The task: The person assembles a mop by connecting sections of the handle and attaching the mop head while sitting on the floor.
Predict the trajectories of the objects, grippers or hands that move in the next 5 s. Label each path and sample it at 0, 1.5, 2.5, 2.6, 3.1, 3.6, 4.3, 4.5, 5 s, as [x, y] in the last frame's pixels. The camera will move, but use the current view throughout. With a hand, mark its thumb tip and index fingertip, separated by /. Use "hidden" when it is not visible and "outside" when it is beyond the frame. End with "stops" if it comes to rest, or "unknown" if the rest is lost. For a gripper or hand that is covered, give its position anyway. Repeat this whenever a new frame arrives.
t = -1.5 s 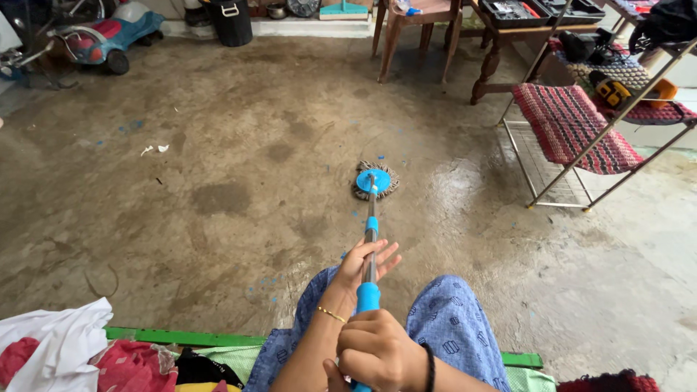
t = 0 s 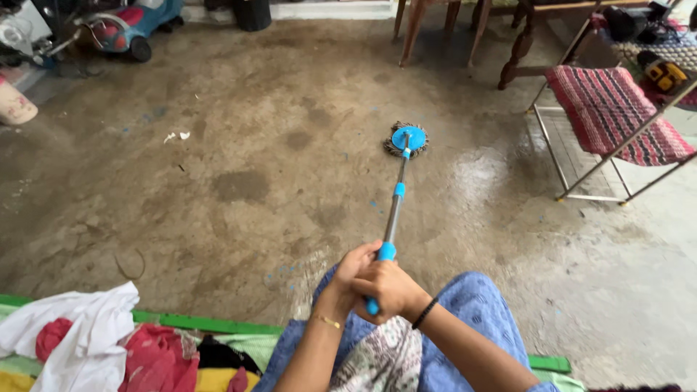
blue spin mop with metal handle: [400, 191] [459, 160] [437, 225] [435, 224] [441, 199] [469, 195] [442, 251] [440, 248] [451, 210]
left hand: [378, 241]/[391, 243] [409, 246]/[426, 244] [433, 253]/[435, 245] [429, 254]/[435, 244] [403, 254]/[420, 244] [399, 255]/[417, 246] [434, 254]/[445, 265] [438, 260]/[438, 268] [426, 263]/[435, 269]
right hand: [365, 303]/[364, 292] [427, 244]/[432, 235] [348, 379]/[360, 368] [349, 377]/[360, 365] [379, 324]/[380, 300] [436, 299]/[435, 289] outside outside [391, 335]/[391, 315]

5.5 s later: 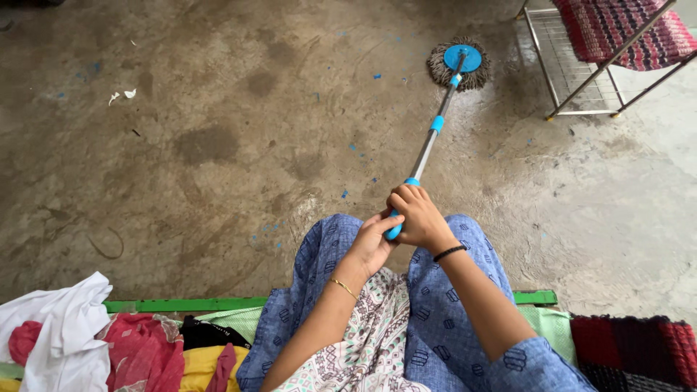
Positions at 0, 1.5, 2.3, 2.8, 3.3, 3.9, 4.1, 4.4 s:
blue spin mop with metal handle: [438, 124] [382, 154] [428, 124] [445, 116] [457, 96] [444, 109] [444, 120] [415, 161]
left hand: [397, 217]/[401, 209] [290, 240]/[271, 225] [379, 198]/[369, 184] [410, 193]/[413, 170] [426, 174]/[429, 164] [390, 190]/[401, 177] [386, 203]/[399, 194] [328, 261]/[342, 261]
right hand: [392, 229]/[390, 206] [403, 232]/[406, 201] [423, 236]/[436, 221] [421, 235]/[438, 218] [417, 237]/[431, 220] [428, 222]/[451, 185] [417, 220]/[433, 180] [395, 222]/[402, 182]

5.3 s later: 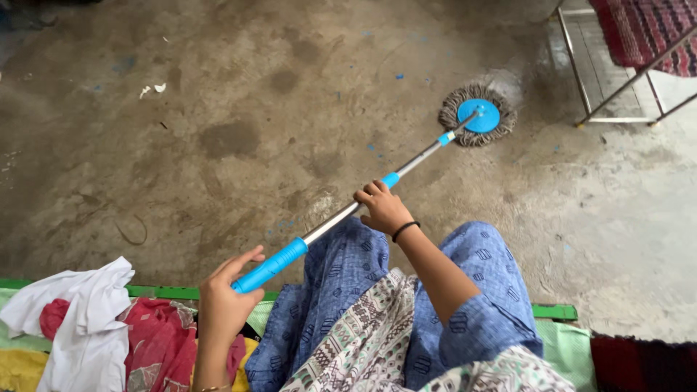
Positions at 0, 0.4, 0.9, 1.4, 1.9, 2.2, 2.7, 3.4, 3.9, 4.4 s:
blue spin mop with metal handle: [390, 181] [436, 157] [480, 134] [456, 152] [414, 195] [409, 197] [425, 179] [463, 158] [464, 149] [484, 134]
left hand: [259, 289]/[263, 249] [338, 251]/[340, 222] [415, 234]/[428, 208] [372, 251]/[388, 244] [283, 309]/[287, 311] [279, 308]/[286, 304] [316, 258]/[314, 250] [385, 234]/[387, 227] [386, 221]/[386, 212] [420, 207]/[425, 192]
right hand: [365, 219]/[358, 200] [404, 199]/[402, 179] [437, 202]/[435, 187] [414, 211]/[405, 197] [391, 227]/[377, 213] [383, 227]/[378, 213] [398, 204]/[400, 192] [436, 197]/[438, 171] [427, 211]/[426, 172] [427, 209]/[451, 165]

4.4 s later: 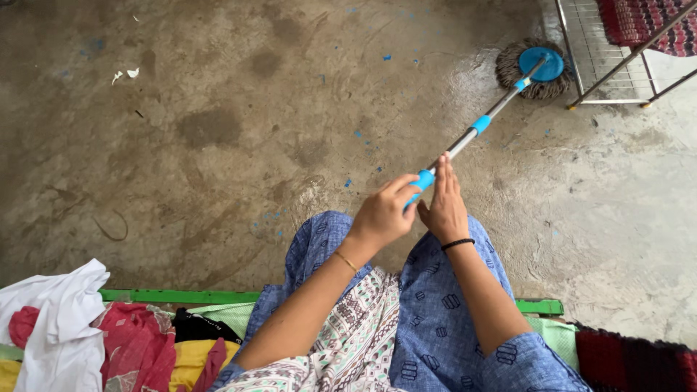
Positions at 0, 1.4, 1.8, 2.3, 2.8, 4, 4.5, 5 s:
blue spin mop with metal handle: [480, 125] [389, 163] [379, 181] [389, 181] [389, 187] [437, 191] [446, 186] [377, 193]
left hand: [412, 205]/[417, 190] [251, 252]/[268, 213] [228, 272]/[250, 236] [261, 251]/[274, 227] [277, 251]/[297, 226] [384, 269]/[394, 268] [438, 302]/[440, 267] [405, 299]/[395, 264]
right hand: [420, 203]/[445, 158] [440, 210]/[442, 171] [436, 209]/[439, 171] [431, 205]/[430, 170] [410, 214]/[397, 198] [440, 196]/[442, 182] [456, 195]/[454, 172] [393, 222]/[389, 195]

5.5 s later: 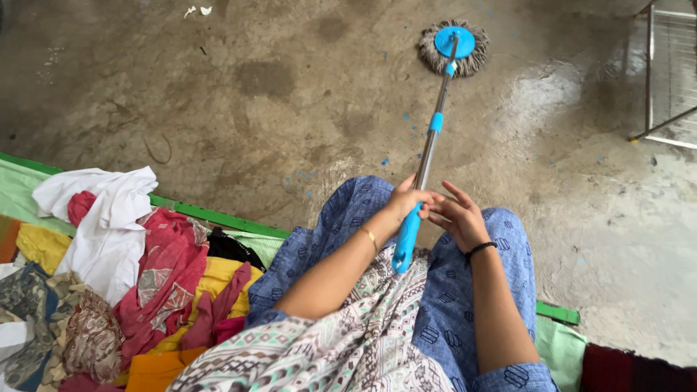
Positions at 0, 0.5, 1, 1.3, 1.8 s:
blue spin mop with metal handle: [437, 123] [440, 123] [444, 103] [455, 106] [455, 109]
left hand: [432, 198]/[430, 181] [434, 196]/[432, 194] [442, 182]/[447, 176] [433, 179]/[448, 187] [464, 184]/[485, 169]
right hand: [446, 201]/[444, 184] [421, 210]/[435, 176] [424, 201]/[422, 175] [429, 206]/[436, 209] [474, 233]/[473, 241]

